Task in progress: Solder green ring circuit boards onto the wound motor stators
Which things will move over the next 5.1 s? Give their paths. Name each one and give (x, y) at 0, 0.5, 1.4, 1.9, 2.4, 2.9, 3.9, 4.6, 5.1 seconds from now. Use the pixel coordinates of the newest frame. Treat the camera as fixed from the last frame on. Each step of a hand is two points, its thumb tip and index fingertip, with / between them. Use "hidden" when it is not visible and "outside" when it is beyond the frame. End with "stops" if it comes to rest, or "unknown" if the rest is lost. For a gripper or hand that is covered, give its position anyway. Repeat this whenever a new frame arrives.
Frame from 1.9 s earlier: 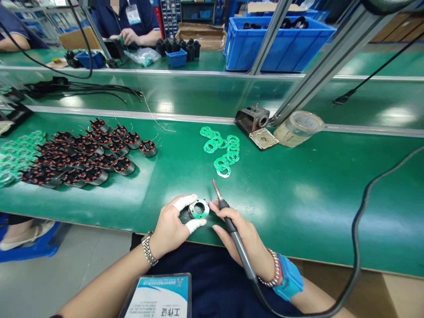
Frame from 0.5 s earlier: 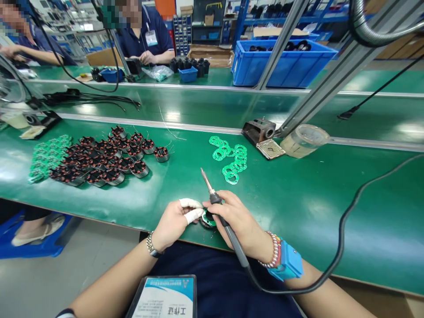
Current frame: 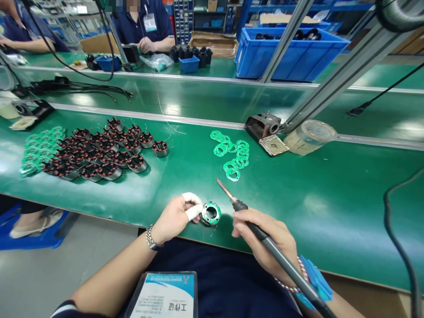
soldering iron: (265, 238) (269, 237) (236, 221) (234, 230) (231, 230) (266, 243) (236, 228) (233, 227) (228, 219)
left hand: (207, 206)/(202, 208) (205, 205)/(203, 207) (200, 205)/(202, 204) (206, 217)/(203, 220) (205, 211)/(201, 217) (205, 211)/(200, 216) (205, 210)/(200, 216) (209, 218)/(207, 217) (213, 218)/(205, 218)
right hand: (238, 222)/(232, 217) (238, 223)/(228, 220) (215, 218)/(210, 205) (213, 221)/(213, 205) (211, 219)/(206, 214) (236, 228)/(227, 218) (220, 223)/(210, 218) (212, 220)/(213, 203) (212, 209)/(206, 205)

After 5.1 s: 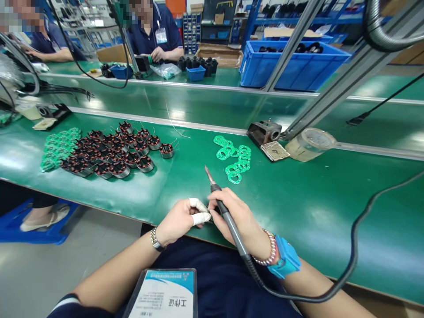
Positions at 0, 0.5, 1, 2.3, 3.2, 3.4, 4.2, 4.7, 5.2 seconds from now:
soldering iron: (227, 216) (244, 219) (263, 237) (228, 222) (228, 220) (232, 216) (233, 222) (234, 223) (235, 225)
stator with green ring board: (211, 213) (210, 211) (210, 212) (209, 211) (210, 210) (212, 206) (215, 211) (218, 214) (219, 217)
left hand: (214, 216)/(206, 216) (206, 205)/(201, 210) (205, 206)/(201, 207) (201, 207)/(202, 201) (200, 222)/(206, 209) (199, 222)/(203, 207) (201, 213)/(207, 210) (202, 219)/(208, 210) (205, 220)/(211, 216)
right hand: (213, 208)/(207, 203) (223, 208)/(221, 204) (236, 224)/(227, 221) (212, 218)/(211, 203) (212, 215)/(211, 201) (217, 213)/(214, 197) (216, 217)/(215, 200) (215, 220)/(217, 201) (216, 224)/(217, 205)

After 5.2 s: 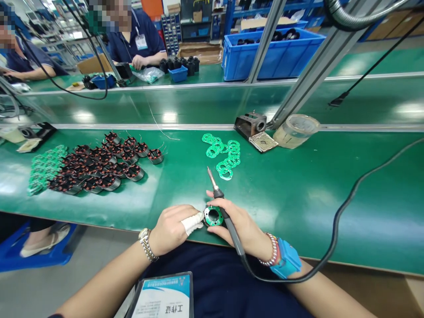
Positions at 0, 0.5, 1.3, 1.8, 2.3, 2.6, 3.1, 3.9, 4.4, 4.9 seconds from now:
soldering iron: (229, 223) (230, 223) (233, 179) (230, 211) (229, 219) (235, 221) (236, 232) (263, 222) (262, 222) (266, 221)
stator with green ring board: (213, 216) (208, 214) (175, 144) stops
copper-wound motor stator: (156, 156) (156, 156) (155, 155) (181, 195) (181, 200) (193, 219) (198, 225) (198, 218) stops
green ring circuit board: (226, 173) (226, 173) (223, 171) (219, 204) (216, 210) (214, 212) (214, 210) stops
left hand: (198, 222)/(205, 217) (195, 215)/(202, 209) (165, 159)/(161, 145) (170, 195)/(182, 191) (188, 211)/(179, 187) (197, 229)/(194, 204) (200, 230)/(202, 210) (199, 225)/(203, 204) stops
right hand: (210, 225)/(209, 205) (213, 220)/(210, 203) (229, 177)/(220, 169) (221, 206)/(214, 199) (218, 213)/(212, 201) (218, 215)/(213, 206) (222, 217)/(216, 210) (239, 216)/(234, 215) stops

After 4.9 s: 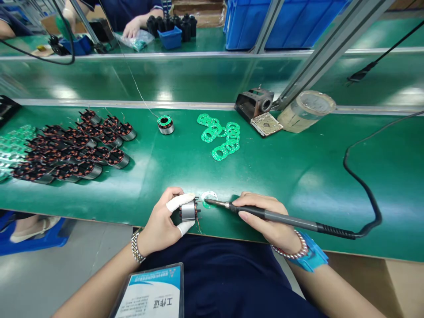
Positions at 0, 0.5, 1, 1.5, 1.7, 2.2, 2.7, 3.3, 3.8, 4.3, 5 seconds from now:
soldering iron: (266, 215) (268, 214) (239, 215) (253, 201) (247, 209) (234, 200) (216, 206) (210, 208) (210, 210) (232, 210) (231, 221)
green ring circuit board: (209, 199) (209, 199) (210, 201) (220, 203) (212, 203) (211, 191) (193, 207) (192, 206) (191, 205) stops
left hand: (190, 217)/(195, 195) (191, 216)/(195, 195) (191, 217)/(194, 195) (197, 217)/(197, 191) (193, 213)/(190, 187) (200, 214)/(193, 191) (194, 213)/(194, 190) (196, 214)/(194, 189) (194, 213)/(194, 189) (197, 235)/(190, 182) (197, 210)/(194, 194)
right hand: (238, 208)/(232, 208) (240, 204)/(235, 197) (225, 208)/(215, 199) (226, 196)/(230, 186) (214, 212)/(221, 193) (209, 199)/(216, 179) (189, 218)/(193, 194) (188, 216)/(189, 197) (188, 214)/(190, 197) (204, 213)/(208, 201) (213, 213)/(209, 209)

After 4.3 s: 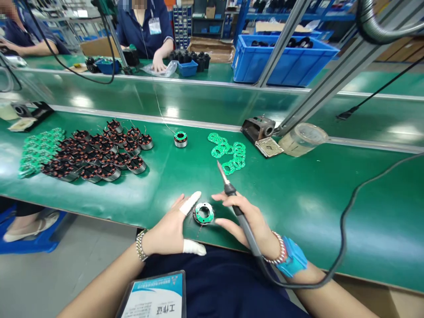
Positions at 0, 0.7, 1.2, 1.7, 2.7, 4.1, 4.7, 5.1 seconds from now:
soldering iron: (241, 218) (239, 230) (227, 223) (228, 219) (262, 241) (230, 223) (231, 227) (221, 223)
left hand: (206, 242)/(202, 191) (207, 218)/(204, 203) (188, 217)/(191, 205) (202, 207)/(201, 206) (198, 208)/(195, 211) (197, 207)/(196, 210) (204, 219)/(199, 221) (204, 219)/(199, 220)
right hand: (215, 220)/(220, 208) (222, 221)/(219, 217) (207, 225)/(209, 207) (211, 218)/(207, 206) (236, 230)/(226, 222) (211, 221)/(204, 207) (210, 219)/(207, 207) (204, 213)/(198, 207)

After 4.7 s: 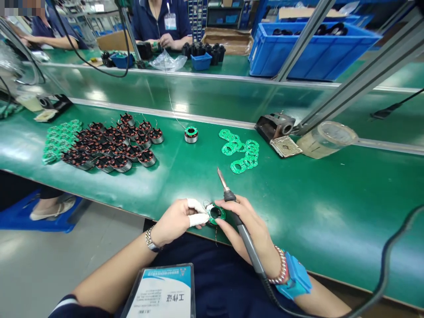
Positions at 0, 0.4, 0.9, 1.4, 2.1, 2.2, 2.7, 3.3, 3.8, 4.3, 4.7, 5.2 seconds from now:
soldering iron: (240, 227) (230, 222) (268, 237) (271, 240) (235, 223) (236, 221) (238, 229) (242, 227) (276, 260) (276, 261) (256, 236) (235, 230)
left hand: (212, 217)/(207, 218) (213, 216)/(207, 217) (207, 210)/(202, 214) (206, 211)/(202, 213) (204, 209)/(202, 211) (201, 211)/(202, 210) (211, 222)/(205, 222) (209, 216)/(205, 220) (208, 215)/(204, 219) (208, 214)/(205, 219) (208, 214)/(205, 217) (196, 219)/(204, 215)
right hand: (219, 217)/(216, 205) (213, 210)/(207, 204) (238, 222)/(230, 214) (242, 226)/(231, 225) (220, 220)/(210, 216) (219, 218)/(210, 212) (213, 225)/(215, 208) (222, 214)/(217, 213) (249, 239)/(234, 235) (250, 241)/(234, 237) (231, 229)/(228, 216) (216, 228)/(215, 211)

